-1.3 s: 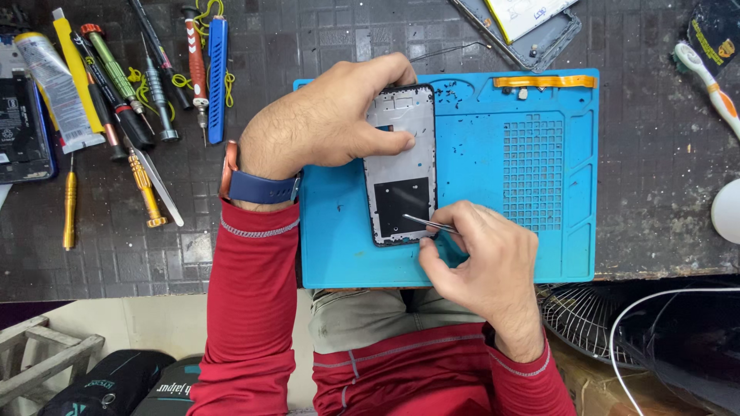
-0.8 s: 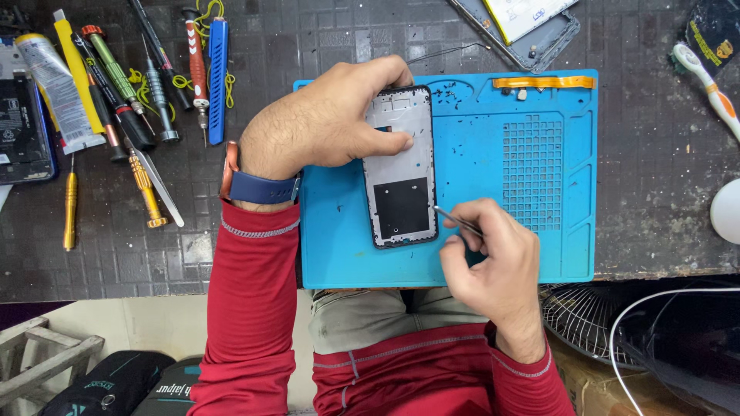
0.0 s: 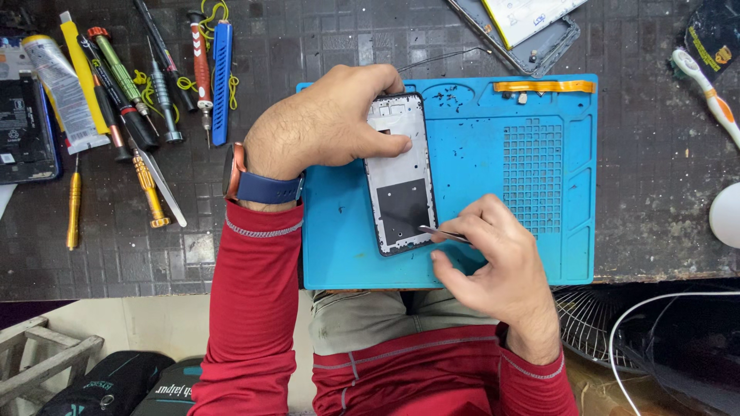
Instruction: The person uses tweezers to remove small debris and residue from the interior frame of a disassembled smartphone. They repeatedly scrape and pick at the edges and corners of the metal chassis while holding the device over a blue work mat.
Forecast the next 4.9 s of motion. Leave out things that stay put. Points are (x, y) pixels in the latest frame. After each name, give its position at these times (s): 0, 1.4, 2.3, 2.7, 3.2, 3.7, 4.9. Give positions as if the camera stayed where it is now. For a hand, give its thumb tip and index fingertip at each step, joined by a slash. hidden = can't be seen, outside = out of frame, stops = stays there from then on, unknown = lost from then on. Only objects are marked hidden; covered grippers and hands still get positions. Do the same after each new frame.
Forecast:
silver and black smartphone frame: (399, 173) (399, 169) (393, 183) (390, 177) (388, 183) (394, 179) (434, 183)
long silver metal tweezers: (458, 239) (467, 236) (459, 260) (485, 245) (516, 215) (549, 213) (488, 214)
left hand: (403, 144)/(395, 91) (398, 136)/(386, 91) (394, 148)/(388, 108) (391, 143)/(384, 98) (379, 157)/(388, 78) (399, 154)/(400, 93) (409, 185)/(451, 103)
right hand: (440, 255)/(439, 233) (445, 245)/(449, 223) (437, 262)/(442, 255) (462, 255)/(461, 248) (506, 230)/(488, 220) (517, 223)/(520, 209) (494, 212)/(506, 200)

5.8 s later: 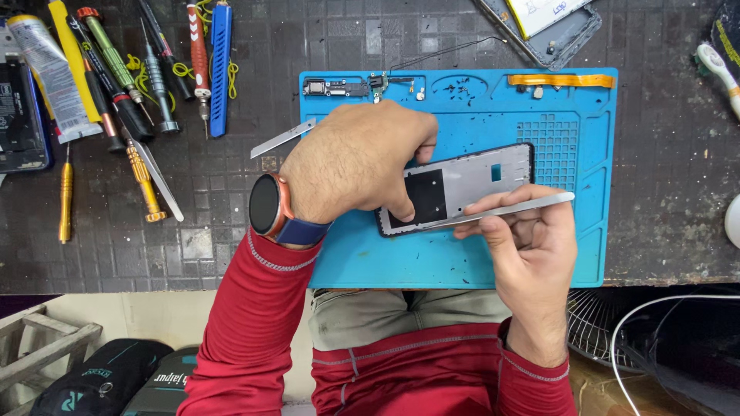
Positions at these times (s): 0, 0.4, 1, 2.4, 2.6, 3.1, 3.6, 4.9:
long silver metal tweezers: (495, 211) (494, 219) (485, 223) (487, 223) (489, 225) (490, 229) stops
right hand: (487, 215)/(509, 199) (480, 223)/(508, 205) (470, 225)/(497, 211) (474, 224)/(483, 215) (470, 221)/(483, 214) (467, 226)/(479, 223) (482, 231)/(472, 233) (472, 229)/(483, 221)

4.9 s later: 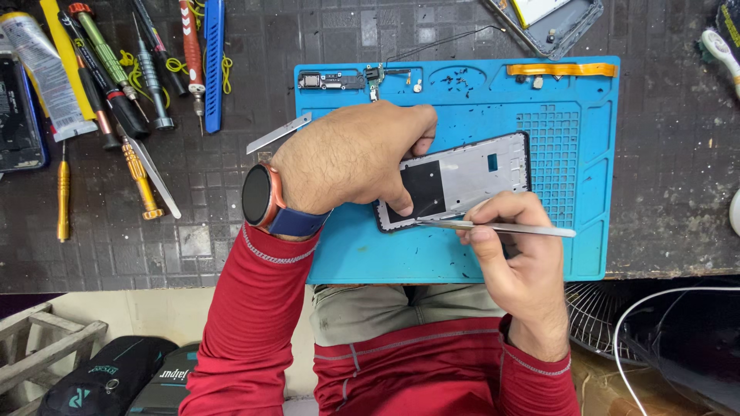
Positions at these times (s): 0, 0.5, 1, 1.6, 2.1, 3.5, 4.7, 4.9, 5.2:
silver and black smartphone frame: (452, 183) (450, 183) (452, 182) (452, 183) (452, 183) (452, 190) (349, 28) (298, 11) outside
long silver metal tweezers: (496, 226) (491, 226) (494, 226) (492, 230) (490, 229) (612, 234) (597, 245) stops
left hand: (400, 216)/(407, 150) (401, 218)/(407, 151) (402, 216)/(408, 149) (400, 216)/(407, 151) (403, 216)/(409, 153) (417, 201)/(410, 158) (329, 14)/outside (381, 4)/outside outside
right hand: (472, 225)/(483, 217) (465, 226)/(471, 222) (465, 224)/(463, 222) (467, 224)/(460, 229) (463, 231)/(465, 225) (599, 224)/(611, 222) (588, 233)/(598, 228) (587, 235)/(596, 230) (582, 233)/(592, 231)

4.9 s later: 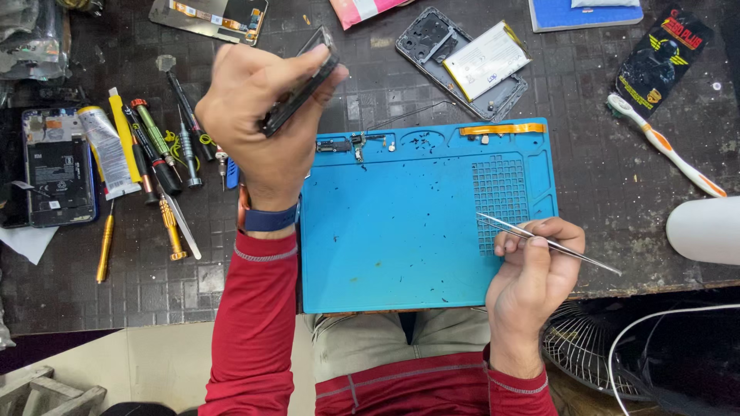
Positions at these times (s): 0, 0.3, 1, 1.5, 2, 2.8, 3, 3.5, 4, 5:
silver and black smartphone frame: (301, 83) (301, 68) (380, 161) (360, 112) (293, 123) (364, 128) (355, 105) (367, 122) (364, 164) (410, 215)
long silver metal tweezers: (548, 244) (545, 241) (543, 242) (544, 246) (540, 241) (540, 240) (543, 239) (545, 239) (540, 237) (510, 253)
left hand: (352, 77)/(320, 56) (332, 64)/(310, 52) (386, 110)/(381, 106) (349, 57)/(338, 44) (258, 41)/(272, 88) (323, 48)/(331, 65) (347, 52)/(323, 62) (368, 63)/(349, 70) (367, 80)/(355, 103) (428, 164)/(403, 152)
right hand: (538, 235)/(543, 229) (533, 233)/(539, 230) (529, 233)/(536, 230) (530, 236)/(536, 233) (528, 233)/(530, 235) (528, 233)/(531, 232) (530, 231)/(533, 234) (532, 233)/(535, 234) (527, 229)/(531, 232) (488, 240)/(505, 234)

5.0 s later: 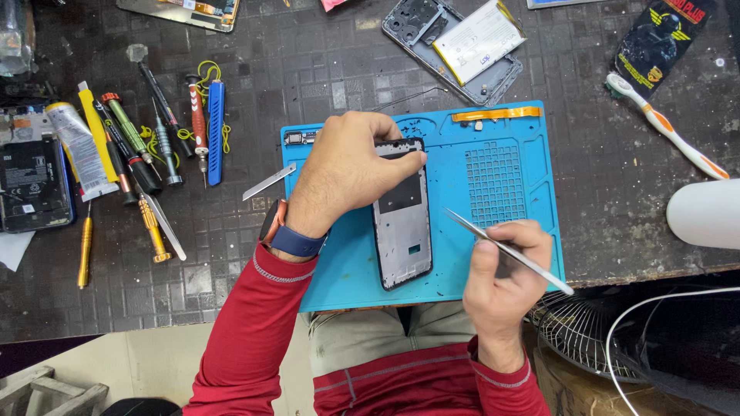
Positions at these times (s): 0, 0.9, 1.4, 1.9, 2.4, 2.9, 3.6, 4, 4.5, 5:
silver and black smartphone frame: (401, 213) (399, 231) stops
long silver metal tweezers: (506, 250) (467, 260) (470, 259) (451, 271) (450, 262) (448, 258) (440, 247) (451, 254) (440, 250) (451, 253)
left hand: (418, 159)/(393, 147) (405, 178)/(381, 172) (405, 178)/(381, 172) (407, 177)/(383, 168) stops
right hand: (483, 237)/(501, 230) (447, 243)/(460, 242) (452, 242)/(463, 244) (427, 251)/(445, 253) (428, 240)/(442, 239) (426, 238)/(440, 239) (424, 236)/(434, 235) (431, 237)/(447, 239) (423, 233)/(436, 236) (430, 233)/(447, 238)

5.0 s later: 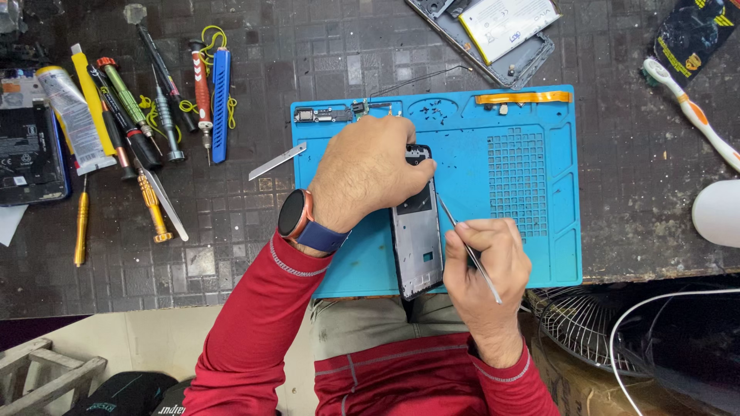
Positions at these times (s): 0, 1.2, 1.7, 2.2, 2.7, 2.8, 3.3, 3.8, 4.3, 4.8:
silver and black smartphone frame: (415, 221) (415, 220) (414, 222) (415, 212) (422, 207) (424, 207) (423, 214) (421, 217) (417, 224) (418, 236)
long silver metal tweezers: (469, 250) (453, 239) (479, 236) (497, 239) (487, 240) (487, 239) (490, 240) (514, 247) (513, 245) (481, 237)
left hand: (429, 166)/(402, 152) (426, 167)/(403, 150) (426, 167)/(401, 150) (439, 170)/(410, 124) (438, 200)/(450, 175) (435, 201)/(444, 181) (429, 196)/(430, 200) (424, 158)/(415, 178) (413, 116)/(405, 119) (422, 178)/(422, 153)
right hand: (448, 227)/(467, 233) (438, 225)/(452, 229) (461, 221)/(481, 221) (478, 219)/(500, 221) (466, 229)/(489, 226) (468, 228)/(489, 224) (469, 231)/(488, 229) (500, 235)/(517, 235) (494, 229)/(515, 233) (461, 222)/(483, 225)

